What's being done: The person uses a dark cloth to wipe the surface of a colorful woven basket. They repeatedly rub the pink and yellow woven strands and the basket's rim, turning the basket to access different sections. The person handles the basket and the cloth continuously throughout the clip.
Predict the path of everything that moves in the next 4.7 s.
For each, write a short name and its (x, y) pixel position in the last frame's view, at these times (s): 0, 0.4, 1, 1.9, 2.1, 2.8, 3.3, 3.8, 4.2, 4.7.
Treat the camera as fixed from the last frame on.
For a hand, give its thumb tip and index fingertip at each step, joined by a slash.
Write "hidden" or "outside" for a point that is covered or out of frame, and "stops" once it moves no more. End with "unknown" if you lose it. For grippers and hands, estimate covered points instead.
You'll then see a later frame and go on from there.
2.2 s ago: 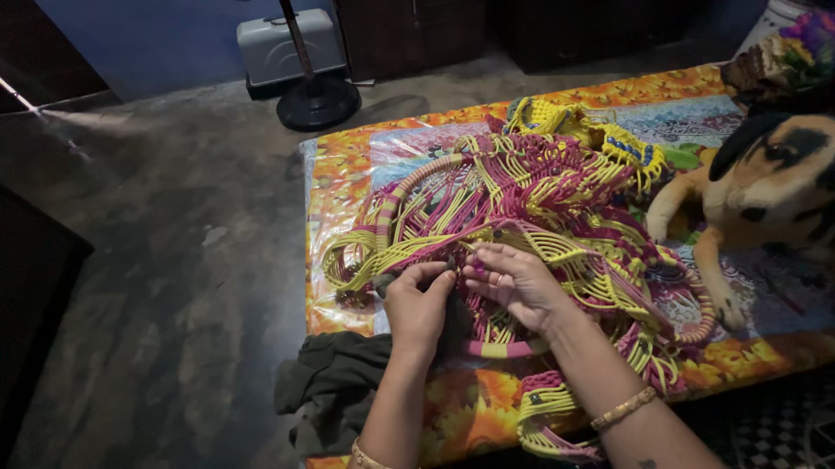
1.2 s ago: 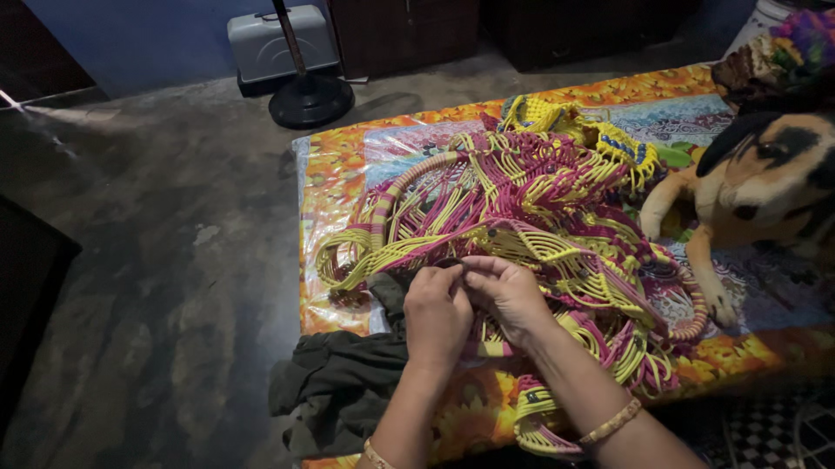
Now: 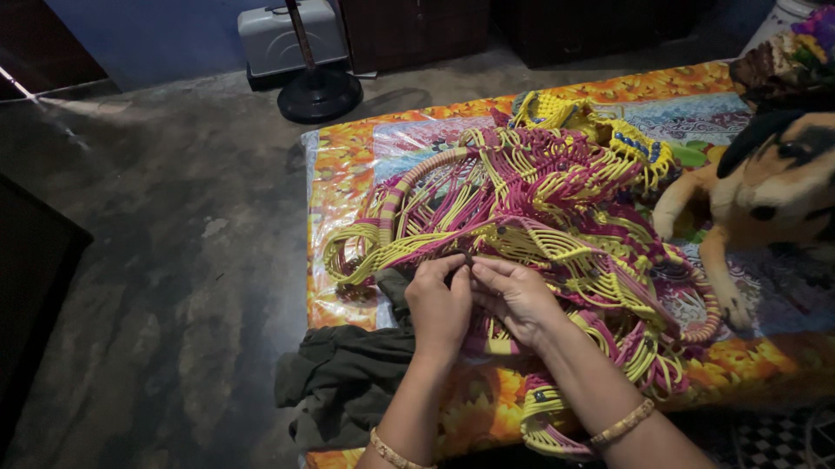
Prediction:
dark green cloth: (352, 371) (354, 372) (353, 372) (352, 372) (365, 361) (416, 345) (404, 330) (403, 334) (406, 335) (334, 372)
pink and yellow macrame basket: (527, 236) (529, 236) (529, 236) (527, 236) (530, 237) (527, 239) (529, 242) (536, 248) (538, 249) (533, 264)
left hand: (463, 267)/(459, 256) (469, 274)/(468, 266) (465, 266)/(460, 259) (466, 271)/(466, 262) (453, 260)/(461, 254) (448, 263)/(448, 248) (400, 256)/(404, 254) (380, 251)/(389, 255) (396, 257)/(395, 253) (420, 254)/(417, 257)
right hand: (482, 268)/(470, 262) (490, 267)/(479, 265) (486, 263)/(478, 267) (492, 256)/(480, 273) (503, 249)/(489, 269) (467, 268)/(464, 273) (520, 252)/(515, 251) (557, 291)/(583, 227) (553, 270)/(557, 251) (449, 363)/(437, 305)

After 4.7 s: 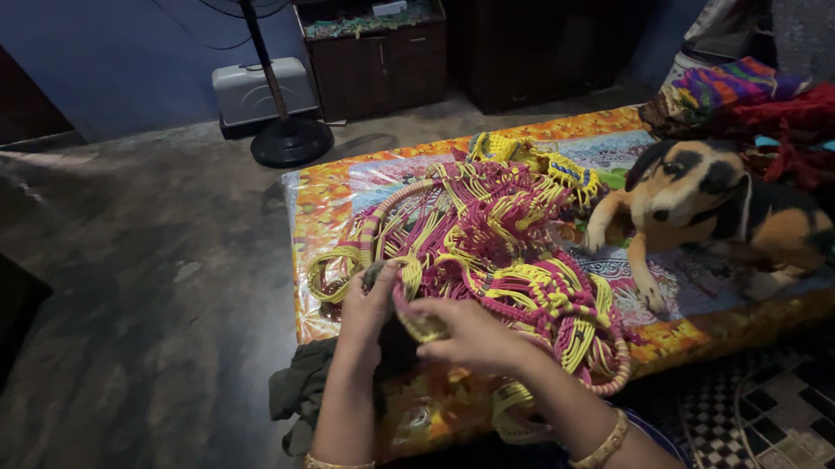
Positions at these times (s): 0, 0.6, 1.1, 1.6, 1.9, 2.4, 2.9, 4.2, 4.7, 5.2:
dark green cloth: (320, 378) (364, 373) (362, 377) (365, 374) (365, 372) (360, 376) (362, 379) (351, 365) stops
pink and yellow macrame basket: (483, 267) (478, 265) (468, 270) (481, 271) (481, 269) (479, 269) (485, 270) (508, 263) (520, 270) (526, 268)
left hand: (390, 267)/(388, 271) (383, 308)/(388, 297) (382, 313)/(384, 308) (384, 314)/(387, 309) (389, 320)/(393, 314) (401, 325)/(401, 324) (395, 304)/(392, 308) (332, 286)/(319, 305) (347, 296)/(324, 319) (345, 304)/(323, 323)
right hand: (420, 355)/(407, 308) (447, 285)/(452, 243) (500, 235)/(502, 234) (627, 215)/(626, 207) (615, 225)/(636, 209) (536, 223)/(550, 201) (414, 269)/(417, 260) (392, 288)/(382, 282) (373, 284)/(399, 291) (341, 278)/(384, 250)

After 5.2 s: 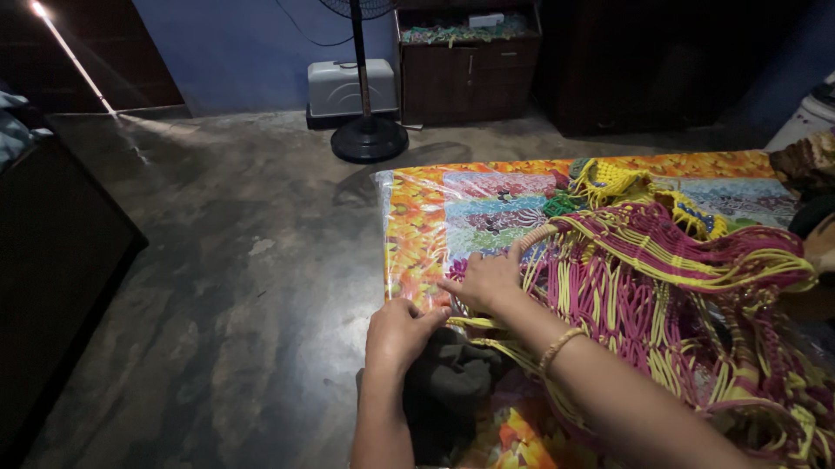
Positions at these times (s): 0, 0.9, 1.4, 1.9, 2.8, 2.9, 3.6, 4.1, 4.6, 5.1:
dark green cloth: (438, 380) (440, 377) (449, 345) (442, 368) (420, 379) (416, 381) (458, 347) (417, 371) (421, 379) (423, 377)
pink and yellow macrame basket: (650, 313) (653, 313) (666, 321) (673, 334) (666, 337) (665, 337) (662, 336) (664, 334) (656, 334) (663, 333)
left hand: (446, 313)/(417, 328) (434, 324)/(423, 321) (417, 262)/(418, 253) (547, 306)/(547, 285) (477, 274)/(482, 274) (460, 271)/(469, 272) (430, 274)/(450, 279) (437, 266)/(442, 274) (518, 297)/(507, 284) (490, 279)/(479, 275)
right hand: (437, 284)/(481, 263) (483, 281)/(489, 243) (500, 303)/(500, 274) (499, 313)/(489, 302) (490, 322)/(482, 298) (491, 328)/(482, 304) (502, 326)/(491, 298) (506, 302)/(507, 280) (507, 303)/(506, 280) (530, 285)/(516, 281)

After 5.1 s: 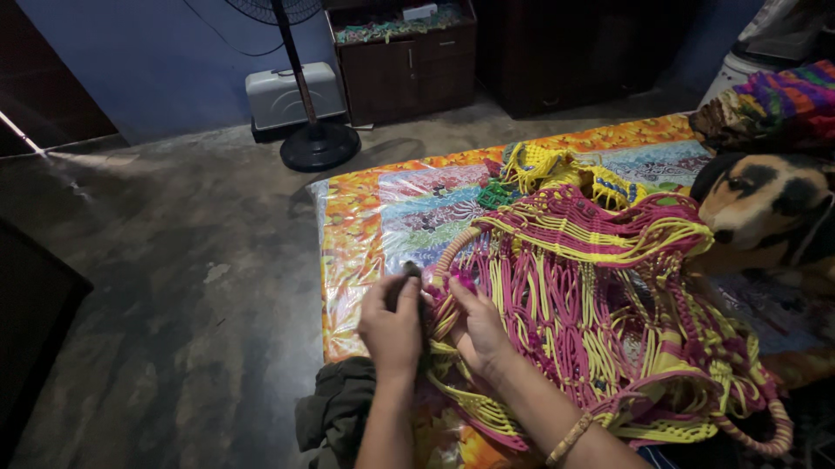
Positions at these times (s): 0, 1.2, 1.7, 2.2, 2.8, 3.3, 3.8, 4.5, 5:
dark green cloth: (352, 391) (351, 391) (355, 391) (355, 392) (352, 389) (348, 390) (351, 392) (389, 362) (338, 396)
left hand: (411, 281)/(402, 278) (416, 286)/(410, 278) (419, 289)/(410, 280) (430, 287)/(427, 273) (423, 295)/(420, 282) (427, 296)/(423, 284) (415, 287)/(409, 280) (378, 286)/(370, 282) (419, 312)/(413, 287)
right hand: (458, 279)/(446, 276) (475, 281)/(451, 272) (434, 317)/(434, 281) (431, 309)/(430, 287) (440, 309)/(434, 290) (429, 314)/(428, 289) (428, 320)/(422, 300) (459, 299)/(461, 258) (484, 295)/(480, 258)

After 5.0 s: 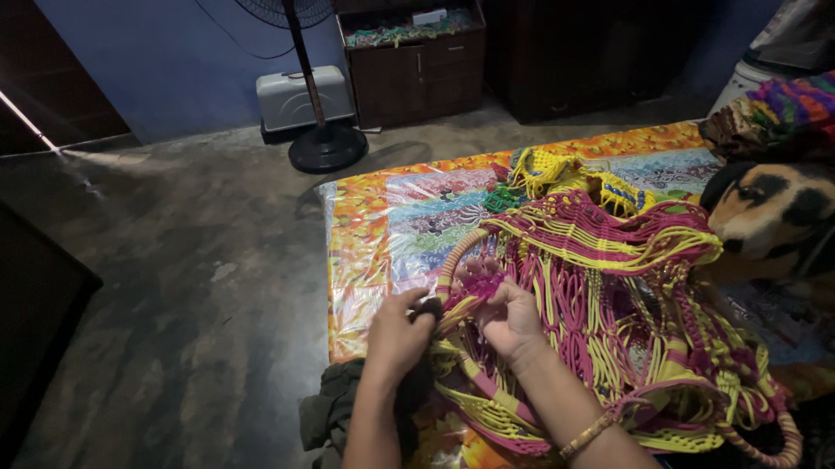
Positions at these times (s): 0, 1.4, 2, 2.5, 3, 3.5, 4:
dark green cloth: (346, 396) (370, 395) stops
left hand: (427, 314)/(422, 289) (476, 312)/(476, 301) (430, 284)/(422, 285) (476, 305)/(472, 300) (477, 310)/(468, 309) (454, 290)/(445, 288) (481, 312)/(474, 303)
right hand: (492, 298)/(488, 261) (491, 276)/(463, 279) (453, 295)/(444, 296) (497, 284)/(464, 299) (500, 276)/(478, 295) (485, 286)/(449, 285) (492, 284)/(474, 311)

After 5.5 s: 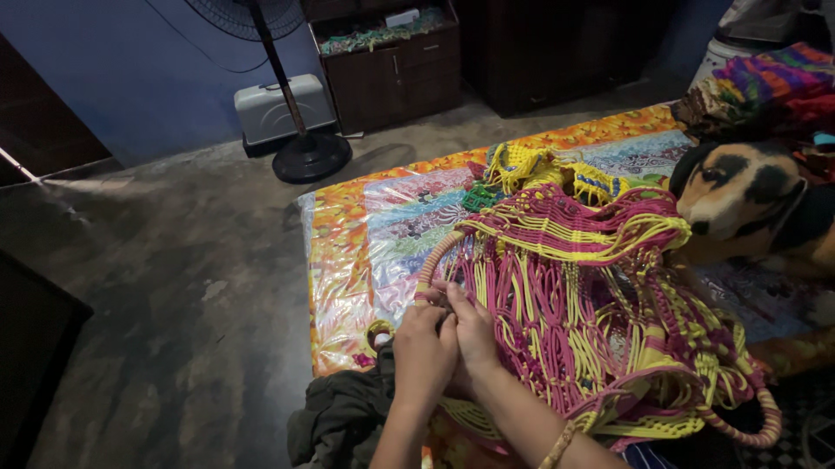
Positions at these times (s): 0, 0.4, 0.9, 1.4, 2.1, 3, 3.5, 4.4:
dark green cloth: (355, 406) (347, 404) (344, 405) (354, 406) (353, 407) (341, 407) (353, 406) (370, 380)
left hand: (450, 316)/(444, 311) (448, 327)/(447, 327) (415, 302)/(411, 296) (436, 304)/(428, 300) (462, 317)/(457, 308) (411, 300)/(402, 291) (451, 346)/(456, 339) (331, 295)/(323, 289)
right hand: (457, 288)/(436, 285) (463, 283)/(447, 281) (464, 279)/(443, 273) (466, 285)/(421, 285) (464, 288)/(432, 296) (456, 273)/(454, 258) (476, 338)/(466, 300) (426, 342)/(438, 299)

